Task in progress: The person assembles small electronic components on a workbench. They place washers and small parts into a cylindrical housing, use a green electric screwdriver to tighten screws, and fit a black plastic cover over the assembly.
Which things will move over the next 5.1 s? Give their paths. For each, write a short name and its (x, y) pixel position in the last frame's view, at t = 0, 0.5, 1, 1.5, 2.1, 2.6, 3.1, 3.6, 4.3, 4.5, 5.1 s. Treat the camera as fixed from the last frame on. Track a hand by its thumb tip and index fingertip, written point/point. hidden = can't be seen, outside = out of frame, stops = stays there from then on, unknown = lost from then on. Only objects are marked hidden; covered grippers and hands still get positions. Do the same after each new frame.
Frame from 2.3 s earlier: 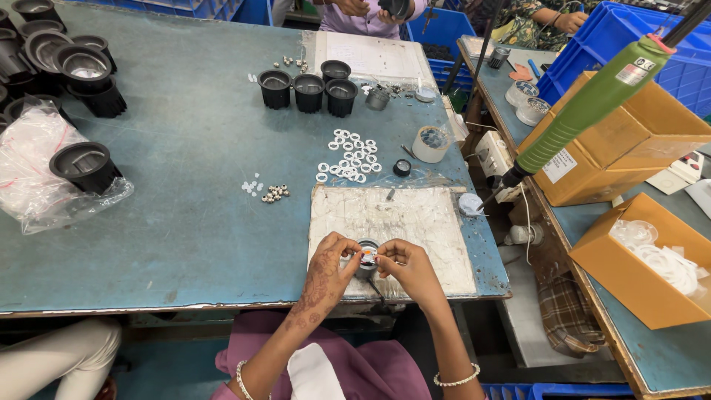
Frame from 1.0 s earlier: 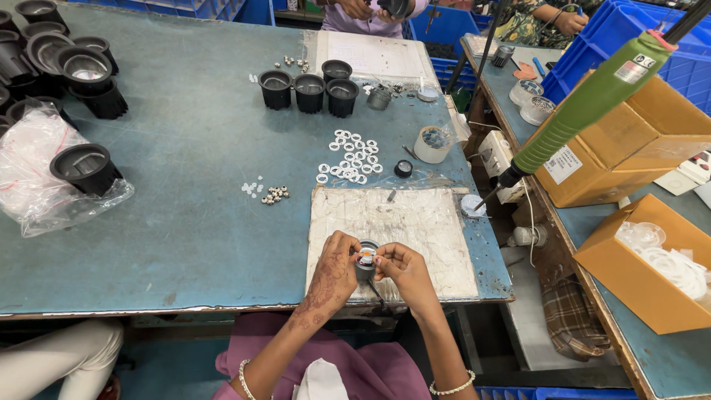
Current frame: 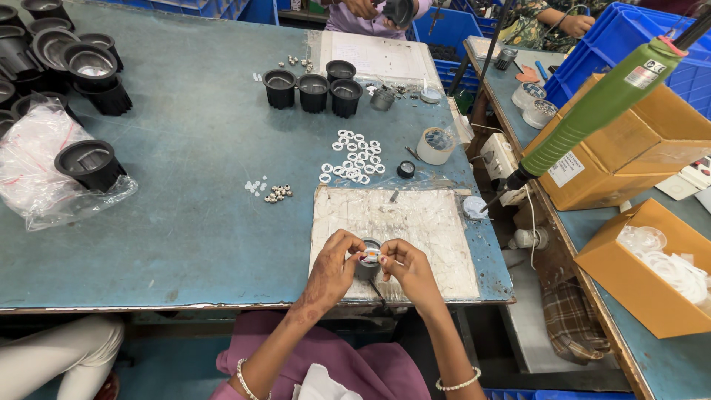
white round LED chip board: (371, 256) (369, 255) (366, 255) (372, 266) (378, 273) (375, 273) (372, 259) (369, 251) (371, 254) (372, 253) (377, 257)
thin applicator stick: hidden (475, 199) (475, 199) (485, 208) (488, 212) (488, 216) (413, 243) (381, 253) (389, 258) (393, 251) (480, 210)
left hand: (360, 258)/(361, 250) (356, 267)/(359, 255) (353, 265)/(355, 254) (359, 274)/(360, 265) (364, 280)/(366, 269) (360, 282)/(363, 271) (357, 268)/(361, 257) (358, 259)/(360, 250) (362, 262)/(362, 254) (361, 261)/(362, 253) (368, 262)/(368, 255)
right hand: (379, 259)/(378, 257) (383, 263)/(380, 256) (471, 224)/(480, 214) (492, 213)/(493, 210) (493, 212)/(491, 208) (493, 214)/(490, 214) (430, 253)/(428, 249) (388, 272)/(388, 262) (405, 268)/(402, 261) (408, 257)/(405, 253) (487, 214)/(487, 210)

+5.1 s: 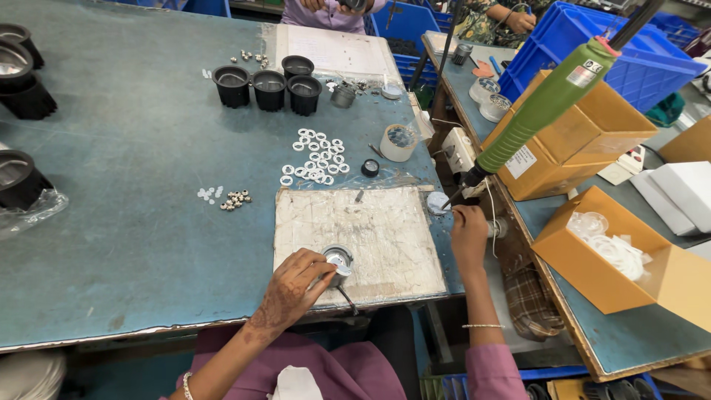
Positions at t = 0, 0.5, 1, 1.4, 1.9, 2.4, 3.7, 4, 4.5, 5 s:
grey cylindrical metal housing with cable: (337, 267) (337, 267) (337, 267) (337, 267) (336, 278) (334, 299) (326, 285) (325, 284) (325, 272) (325, 272)
white round LED chip board: (342, 269) (347, 271) (346, 267) (339, 265) (337, 277) (334, 296) (326, 278) (325, 279) (324, 266) (324, 265)
left hand: (332, 275)/(332, 268) (337, 274)/(335, 269) (338, 269)/(334, 266) (332, 274)/(325, 255) (343, 301)/(312, 258) (345, 317)/(315, 283) (331, 307)/(332, 276) (325, 300)/(313, 270) (319, 275)/(316, 266) (319, 272)/(314, 267)
right hand: (456, 212)/(456, 208) (382, 264)/(378, 256) (357, 270)/(356, 267) (351, 265)/(350, 268) (349, 277)/(349, 279) (344, 293)/(347, 297) (338, 271)/(340, 270) (335, 277)/(339, 276) (333, 270)/(335, 266) (332, 268)/(333, 263)

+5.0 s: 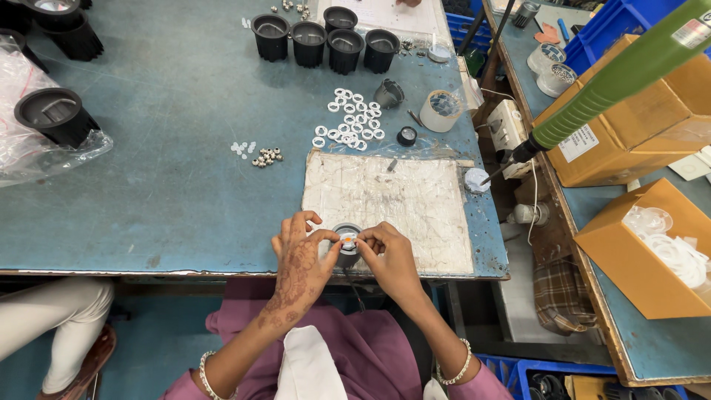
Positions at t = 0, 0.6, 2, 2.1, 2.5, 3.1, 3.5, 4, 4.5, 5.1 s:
grey cylindrical metal housing with cable: (347, 244) (347, 244) (355, 251) (354, 252) (352, 257) (348, 265) (355, 241) (360, 217) (354, 217) (344, 227)
white round LED chip board: (348, 240) (352, 244) (353, 249) (352, 251) (350, 256) (348, 262) (355, 239) (358, 214) (353, 215) (344, 226)
left hand: (342, 248)/(337, 241) (343, 250)/(341, 245) (366, 272)/(342, 247) (363, 273)/(345, 252) (357, 283)/(346, 257) (348, 290)/(349, 264) (350, 267)/(353, 239) (350, 237)/(361, 213) (346, 240)/(356, 214) (338, 252)/(346, 224)
right hand: (356, 244)/(358, 239) (363, 246)/(364, 243) (363, 250)/(365, 250) (363, 251)/(366, 252) (360, 254)/(364, 255) (369, 249)/(368, 247) (353, 264)/(350, 220) (357, 239)/(356, 201) (366, 239)/(353, 200) (399, 179)/(399, 175)

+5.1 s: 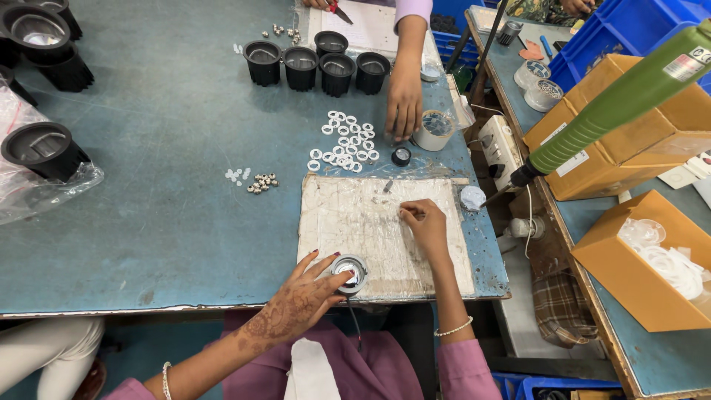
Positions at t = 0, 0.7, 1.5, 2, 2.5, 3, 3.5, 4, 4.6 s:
green electric screwdriver: (617, 102) (617, 102) (654, 106) (601, 137) (554, 126) (451, 173) (446, 178) (425, 179) (500, 136)
left hand: (342, 302)/(350, 273) (336, 315)/(346, 287) (339, 326)/(348, 300) (334, 325)/(345, 299) (327, 324)/(339, 296) (319, 316)/(328, 287) (325, 319)/(333, 291) (330, 320)/(337, 291) (325, 330)/(331, 305)
right hand: (402, 213)/(402, 208) (468, 221)/(466, 219) (487, 237)/(492, 241) (665, 179)/(605, 144) (588, 159)/(489, 189) (481, 221)/(382, 207) (475, 217)/(387, 214) (456, 215)/(372, 217) (533, 212)/(428, 189)

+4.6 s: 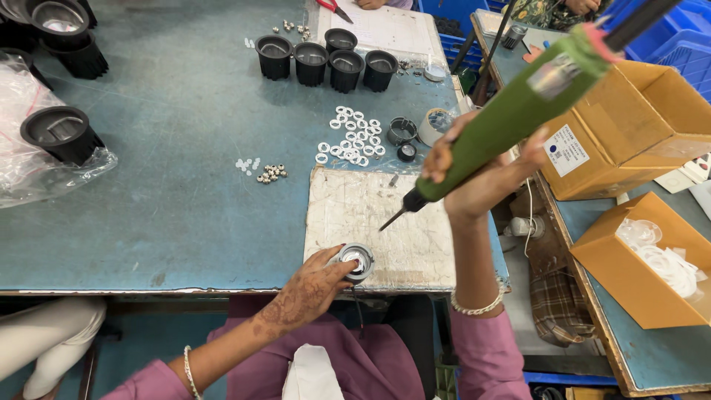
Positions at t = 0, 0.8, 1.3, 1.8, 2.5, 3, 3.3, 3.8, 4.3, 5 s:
green electric screwdriver: (511, 114) (494, 124) (503, 141) (533, 157) (579, 154) (575, 147) (567, 143) (550, 134) (545, 131) (462, 150)
left hand: (348, 285)/(354, 261) (353, 278)/(352, 253) (354, 208)/(353, 201) (412, 194)/(405, 190) (421, 235)/(420, 229) (405, 247)/(404, 221) (394, 249)/(398, 219) (388, 251)/(396, 215) (348, 271)/(356, 227) (330, 240)/(334, 218)
right hand: (548, 155)/(454, 144) (521, 140)/(469, 128) (537, 157)/(475, 148) (580, 176)/(507, 162) (640, 189)/(547, 167) (650, 189)/(532, 171) (630, 187)/(516, 169) (605, 170)/(500, 161) (576, 147)/(475, 157) (462, 149)/(392, 152)

